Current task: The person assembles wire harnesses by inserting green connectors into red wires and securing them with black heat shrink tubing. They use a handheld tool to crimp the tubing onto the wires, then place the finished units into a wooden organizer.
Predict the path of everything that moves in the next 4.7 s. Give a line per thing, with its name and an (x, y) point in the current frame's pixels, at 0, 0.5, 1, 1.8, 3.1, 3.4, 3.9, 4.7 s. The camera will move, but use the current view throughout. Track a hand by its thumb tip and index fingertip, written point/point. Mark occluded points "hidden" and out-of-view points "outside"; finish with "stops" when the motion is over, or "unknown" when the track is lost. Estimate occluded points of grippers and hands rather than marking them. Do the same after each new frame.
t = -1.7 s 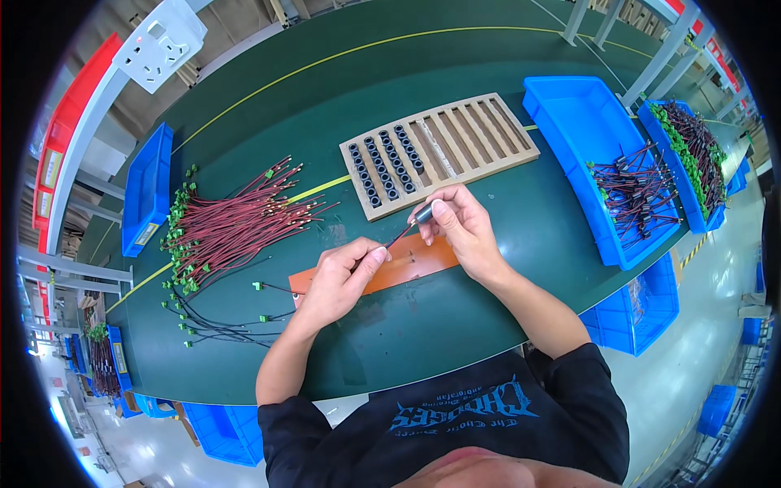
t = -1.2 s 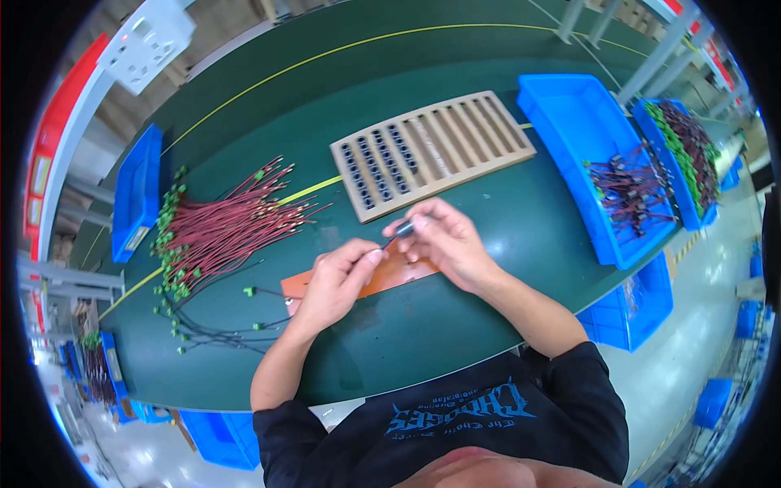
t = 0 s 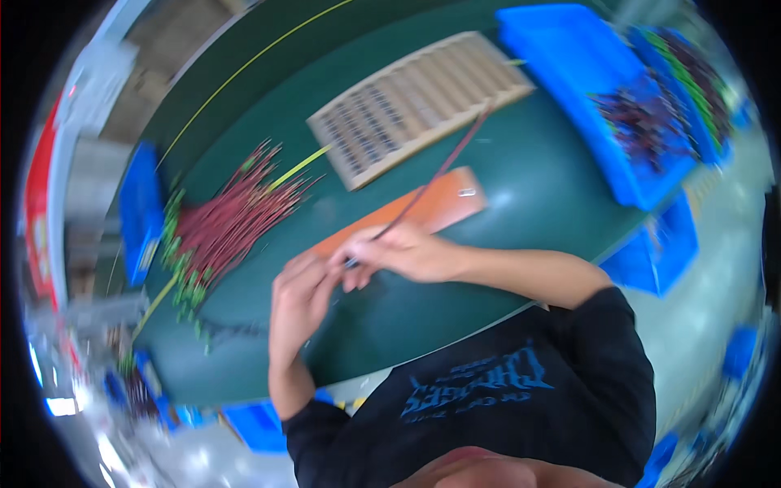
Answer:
black cylindrical sleeve: (351, 261) (357, 247) (350, 256) (344, 255) (349, 248) (349, 245) (345, 245) (359, 237)
red and black wire pair with green connectors: (409, 207) (397, 217) (393, 229) (396, 227) (387, 219) (371, 214) (319, 238) (335, 225)
left hand: (335, 277)/(335, 268) (312, 285)/(308, 268) (305, 283)/(299, 270) (304, 266)/(304, 255) (315, 278)/(312, 268) (306, 280)/(304, 264) (238, 246)/(231, 221) (244, 249)/(240, 215)
right hand: (355, 247)/(336, 268) (362, 230)/(346, 243) (353, 252)/(337, 253) (348, 251)/(334, 252) (348, 244)/(341, 247) (349, 252)/(342, 246) (344, 254)/(343, 246) (355, 244)/(349, 241)

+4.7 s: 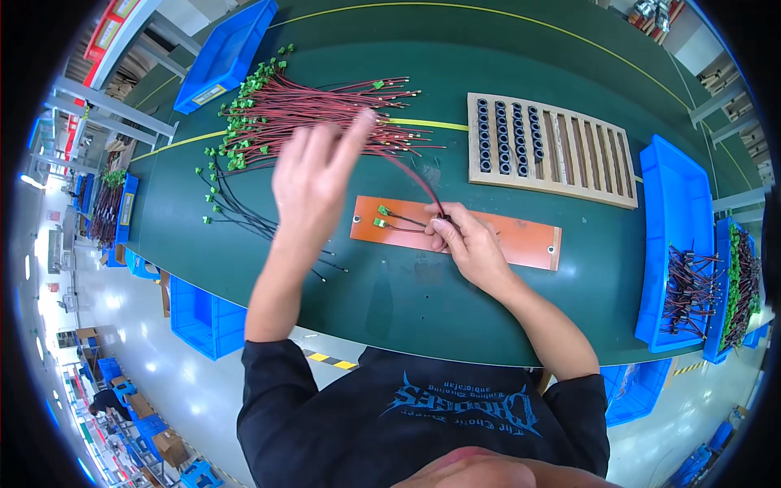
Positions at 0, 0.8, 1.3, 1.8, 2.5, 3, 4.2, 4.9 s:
black cylindrical sleeve: (444, 220) (448, 218) (481, 213) (484, 208) (485, 207) (485, 213) (475, 210) (464, 225)
red and black wire pair with green connectors: (431, 195) (459, 195) (482, 198) (485, 187) (485, 198) (487, 209) (477, 204) (472, 226)
left hand: (346, 154)/(374, 123) (446, 175)/(452, 165) (457, 192)/(461, 181) (463, 201)/(461, 193) (457, 209)/(457, 200) (463, 217)/(463, 213) (467, 219)/(456, 218) (463, 236)/(462, 213)
right hand: (437, 223)/(431, 216) (441, 226)/(437, 215) (484, 217)/(488, 208) (494, 205)/(498, 202) (496, 203)/(501, 203) (497, 204)/(501, 204) (494, 211)/(495, 206) (524, 215)/(520, 211)

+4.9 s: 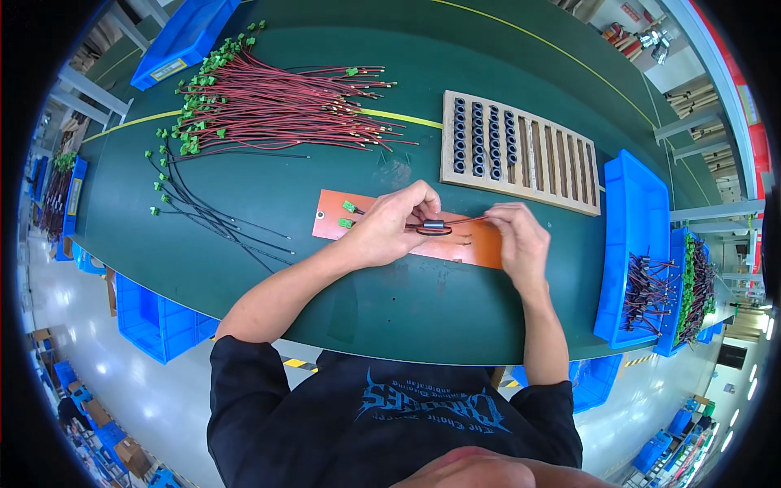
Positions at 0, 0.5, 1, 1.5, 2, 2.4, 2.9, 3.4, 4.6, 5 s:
black cylindrical sleeve: (433, 226) (447, 226) (446, 227) (431, 232) (429, 233) (428, 236) (435, 235) (443, 236) (446, 237) (456, 208)
red and black wire pair with green connectors: (442, 227) (467, 225) (463, 226) (440, 232) (438, 235) (441, 235) (446, 235) (454, 238) (455, 238) (481, 205)
left hand: (431, 237)/(432, 212) (459, 231)/(462, 228) (457, 231)/(460, 231) (447, 240)/(456, 217) (424, 242)/(430, 227) (425, 242)/(429, 230) (432, 242)/(435, 229) (441, 244)/(446, 231) (495, 239)/(487, 240) (466, 223)/(471, 216)
right hand: (494, 218)/(492, 215) (483, 234)/(487, 218) (478, 228)/(472, 226) (477, 236)/(476, 236) (478, 242)/(488, 249) (489, 241)/(498, 250) (495, 243)/(504, 253) (502, 246)/(511, 255) (506, 241)/(512, 250) (547, 193)/(536, 196)

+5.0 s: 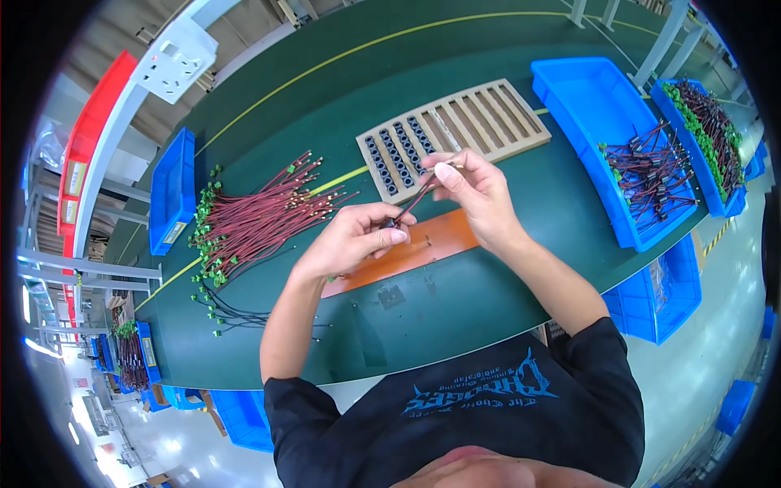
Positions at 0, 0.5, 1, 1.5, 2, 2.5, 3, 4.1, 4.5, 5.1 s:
black cylindrical sleeve: (392, 226) (436, 242) (507, 205) (642, 101) hidden hidden hidden hidden hidden hidden
red and black wire pair with green connectors: (403, 213) (443, 226) (503, 209) (632, 109) hidden hidden hidden hidden hidden hidden
black cylindrical sleeve: hidden hidden hidden hidden hidden (438, 151) (457, 138) (405, 206) (461, 167) (464, 165)
red and black wire pair with green connectors: hidden hidden hidden hidden hidden hidden (226, 283) (375, 225) (361, 239) (372, 243)
left hand: (403, 232)/(412, 223) (446, 248)/(451, 224) (483, 254)/(483, 219) (462, 287)/(475, 272) (457, 283)/(463, 272) (259, 263)/(262, 252) (221, 261)/(220, 256) (371, 230)/(373, 225) (360, 246)/(360, 242) (366, 250)/(366, 249)
right hand: (443, 168)/(441, 175) (450, 151)/(449, 162) (554, 123)/(545, 128) (676, 56)/(668, 57) (459, 146)/(467, 133) (441, 153)/(447, 146) (455, 138)/(460, 130) (402, 211)/(387, 207) (466, 162)/(450, 148) (472, 158)/(449, 151)

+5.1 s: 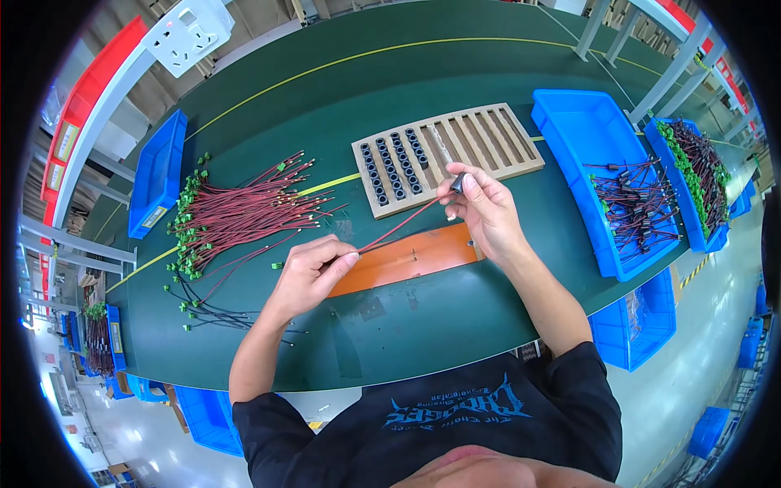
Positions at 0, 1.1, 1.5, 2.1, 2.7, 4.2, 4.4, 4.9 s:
black cylindrical sleeve: (460, 183) (432, 214) (388, 241) (371, 249) (387, 261) stops
red and black wire pair with green connectors: (360, 251) (398, 227) (403, 234) (388, 240) (400, 258) stops
left hand: (353, 258)/(353, 257) (363, 255)/(364, 257) (319, 275)/(320, 256) (311, 277)/(314, 265) (307, 278)/(307, 263) (316, 287)/(314, 278) (320, 288)/(317, 279) (326, 286)/(320, 278)
right hand: (469, 177)/(447, 167) (430, 217)/(416, 212) (394, 236)/(381, 232) (370, 248)/(361, 242) (388, 266)/(378, 255) stops

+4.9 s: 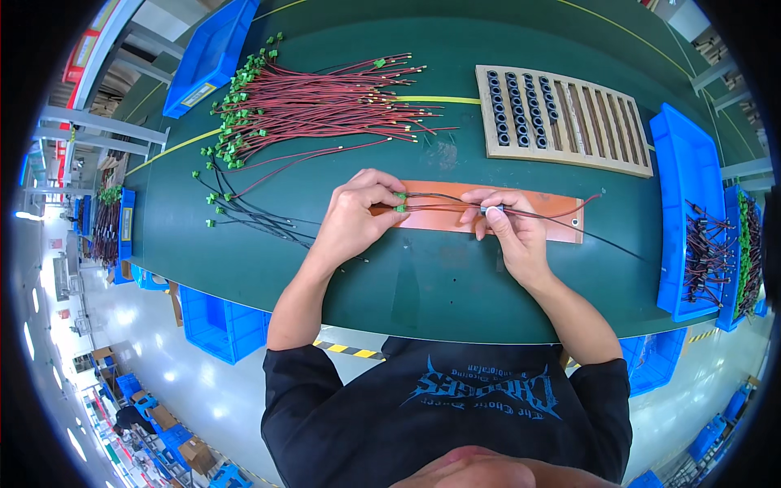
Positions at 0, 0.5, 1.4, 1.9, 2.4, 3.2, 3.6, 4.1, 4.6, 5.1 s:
black cylindrical sleeve: (492, 210) (483, 207) (470, 203) (493, 206) (508, 192) (505, 196) (504, 196) (503, 190) (506, 194) (509, 192)
red and black wire pair with green connectors: (510, 212) (458, 175) (483, 180) (479, 169) (503, 161) (490, 185) (486, 186) (487, 185) (494, 202) (497, 206)
left hand: (403, 213)/(400, 202) (448, 221)/(471, 197) (450, 164)/(456, 150) (460, 165)/(465, 153) (468, 167)/(470, 156) (474, 196)/(469, 190) (475, 197)/(467, 189) (477, 197)/(472, 194) (479, 203)/(483, 204) (483, 208)/(484, 202)
right hand: (491, 211)/(483, 201) (461, 214)/(465, 200) (462, 210)/(462, 199) (488, 213)/(491, 198) (509, 190)/(515, 185) (513, 193)/(525, 192) (511, 193)/(523, 192) (513, 187)/(522, 186) (512, 195)/(523, 191) (513, 194)/(522, 187)

